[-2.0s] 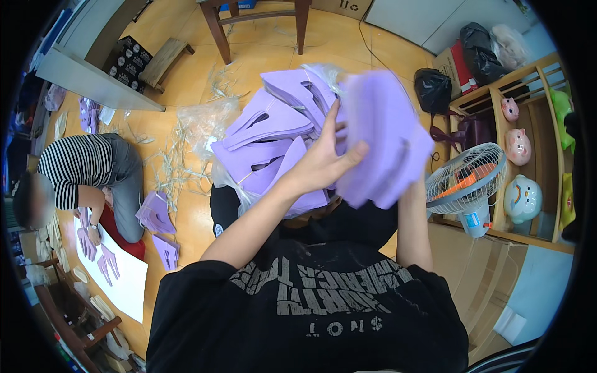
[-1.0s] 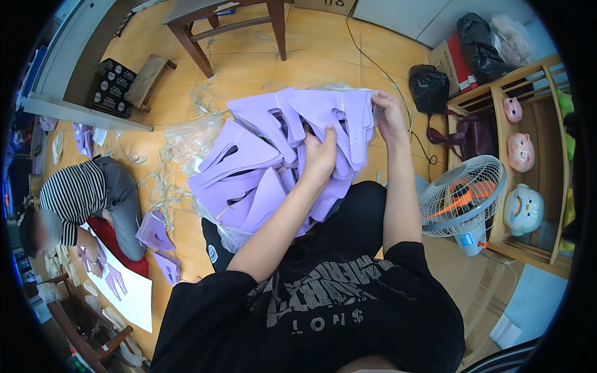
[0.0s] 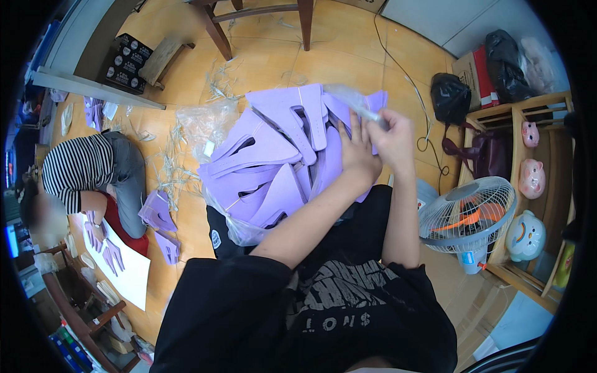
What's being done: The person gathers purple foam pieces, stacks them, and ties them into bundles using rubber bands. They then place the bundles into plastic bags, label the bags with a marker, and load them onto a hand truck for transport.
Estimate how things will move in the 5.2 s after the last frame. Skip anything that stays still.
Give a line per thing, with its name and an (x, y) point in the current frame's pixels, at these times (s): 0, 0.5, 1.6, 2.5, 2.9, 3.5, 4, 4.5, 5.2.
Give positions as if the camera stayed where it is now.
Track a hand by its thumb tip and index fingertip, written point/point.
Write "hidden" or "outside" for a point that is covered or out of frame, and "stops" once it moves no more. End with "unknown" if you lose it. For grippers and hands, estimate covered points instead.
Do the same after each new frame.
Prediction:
banded stack of purple foam pieces: (359, 121) (382, 103) (382, 103) (382, 103) (382, 103) (382, 103) hidden hidden hidden
clear plastic bag of purple foam bundles: (285, 163) (308, 155) (256, 139) (272, 144) (268, 138) (269, 141) (258, 137) (254, 130) (254, 128)
left hand: (381, 147)/(373, 117) (244, 187)/(225, 188) (190, 160)/(191, 161) (166, 156)/(160, 158) (172, 169)/(153, 158) (180, 164)/(159, 144) (197, 153)/(185, 140) (193, 150)/(181, 139) (193, 150)/(182, 139)
right hand: (374, 120)/(376, 126) (356, 93)/(364, 97) (331, 35)/(330, 47) (203, 129)/(203, 109) (175, 146)/(182, 142) (180, 150)/(178, 140) (259, 103)/(252, 77) (258, 96)/(251, 73) (256, 96)/(250, 73)

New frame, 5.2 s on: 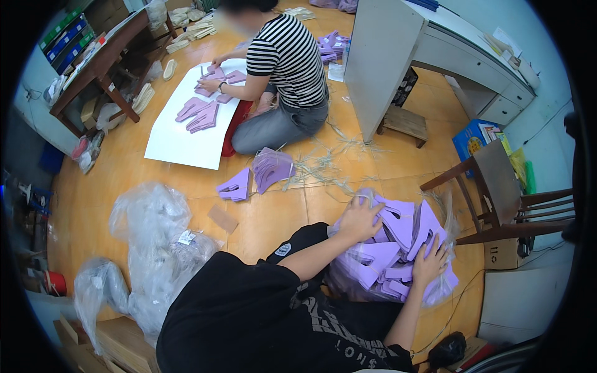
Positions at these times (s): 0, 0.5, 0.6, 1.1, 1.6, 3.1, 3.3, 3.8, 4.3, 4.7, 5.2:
clear plastic bag of purple foam bundles: (394, 248) (392, 247) (391, 246) (389, 245) (388, 247) (390, 249) (392, 248) (386, 252) (373, 260) (362, 247) (360, 247)
left hand: (380, 219)/(382, 203) (380, 219)/(382, 203) (380, 219)/(381, 203) (381, 219)/(381, 202) (381, 218)/(382, 203) (372, 261)/(382, 241) (376, 260)/(385, 239) (362, 253)/(353, 222) (345, 254)/(341, 250) (337, 240)/(331, 236) (334, 248)/(336, 245)
right hand: (424, 247)/(439, 235) (425, 247)/(439, 235) (425, 247)/(439, 235) (425, 246)/(439, 235) (426, 246)/(440, 235) (428, 246)/(442, 234) (428, 245)/(442, 234) (442, 267)/(453, 267) (434, 252)/(431, 262) (412, 219)/(417, 230) (408, 213)/(411, 222)

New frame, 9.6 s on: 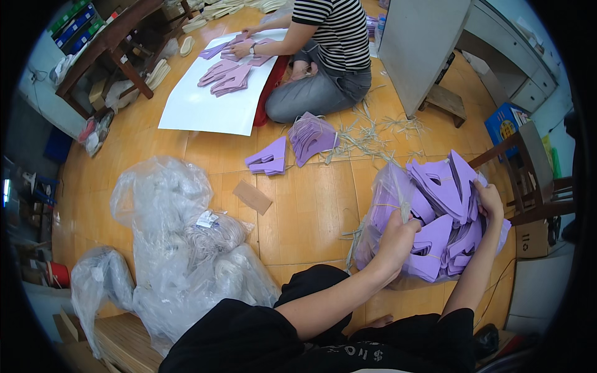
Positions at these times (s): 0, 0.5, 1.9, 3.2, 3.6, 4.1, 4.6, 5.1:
left hand: (416, 221)/(414, 217) (416, 221)/(413, 216) (416, 220)/(414, 214) (416, 222)/(413, 217) (415, 221)/(414, 215) (416, 219)/(414, 207) (429, 227)/(418, 203) (313, 200)/(291, 187)
right hand: (475, 179)/(479, 197) (475, 179)/(480, 197) (475, 179)/(480, 196) (475, 181)/(480, 198) (475, 179)/(480, 198) (508, 173)/(504, 190) (507, 164)/(500, 174) (498, 152)/(495, 172)

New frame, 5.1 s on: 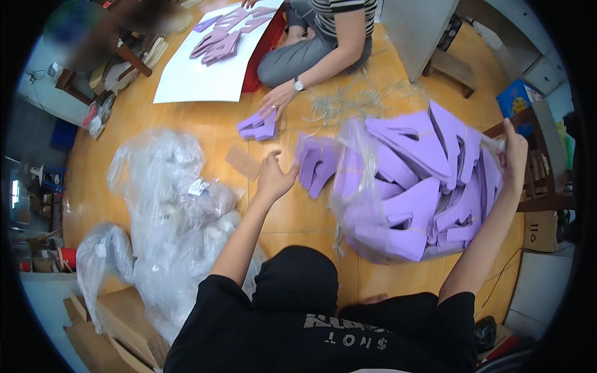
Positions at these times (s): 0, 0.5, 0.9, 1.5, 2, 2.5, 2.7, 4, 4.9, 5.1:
thick bundle of purple foam pieces: (317, 162) (327, 160) (290, 153) (457, 169) (456, 170) (445, 170) (467, 158) (367, 136) (360, 153) (360, 154)
small bundle of purple foam pieces: (258, 124) (258, 124) (258, 124) (258, 124) (281, 160) (284, 159) (279, 168) (287, 207) stops
left hand: (299, 164)/(277, 151) (335, 173)/(306, 147) (286, 157)/(276, 138) (448, 169)/(437, 173) (281, 157)/(278, 153) (295, 172)/(283, 167) (289, 175)/(281, 174) (338, 143)/(364, 141) (328, 135)/(335, 120) (330, 134)/(337, 119)
right hand: (507, 120)/(504, 143) (507, 129)/(504, 149) (511, 130)/(503, 147) (495, 143)/(481, 133) (490, 150)/(477, 144) (501, 151)/(490, 140) (530, 145)/(517, 133) (524, 239)/(524, 230) (473, 233)/(479, 219) (469, 244)/(476, 230)

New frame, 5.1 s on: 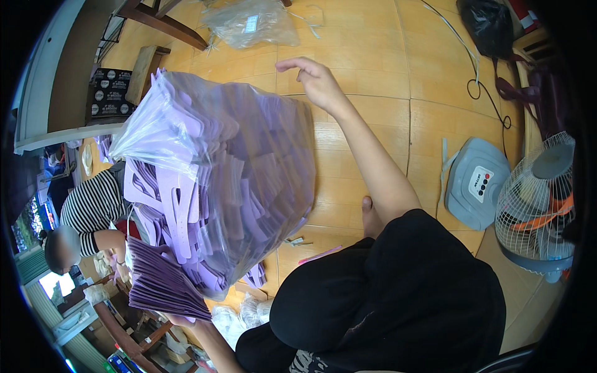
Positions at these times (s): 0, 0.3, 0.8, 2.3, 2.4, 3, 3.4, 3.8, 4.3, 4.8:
thick bundle of purple foam pieces: (165, 280) (165, 280) (152, 319) (188, 157) stops
small bundle of purple foam pieces: (254, 275) (254, 275) (254, 275) (254, 275) (246, 268) (169, 327) (128, 342) (143, 336) (143, 341) (144, 341)
pink marker pen: (320, 255) (320, 255) (320, 255) (320, 243) (324, 238) (175, 353) (117, 338) (133, 336) (129, 338) (125, 332)
left hand: (156, 301)/(154, 279) (155, 301)/(154, 278) (172, 343)/(169, 316) (202, 274)/(204, 271) (232, 262)/(226, 265) (175, 330)/(167, 319) (139, 346)/(129, 317) (141, 330)/(138, 309) (141, 337)/(137, 318) (141, 338)/(138, 320)
right hand: (301, 76)/(278, 65) (319, 95)/(301, 83) (299, 57)/(280, 50) (326, 240)/(327, 236) (332, 235)/(334, 229) (199, 354)/(172, 335) (135, 340)/(120, 313) (152, 333)/(133, 318) (144, 332)/(134, 320) (145, 324)/(123, 314)

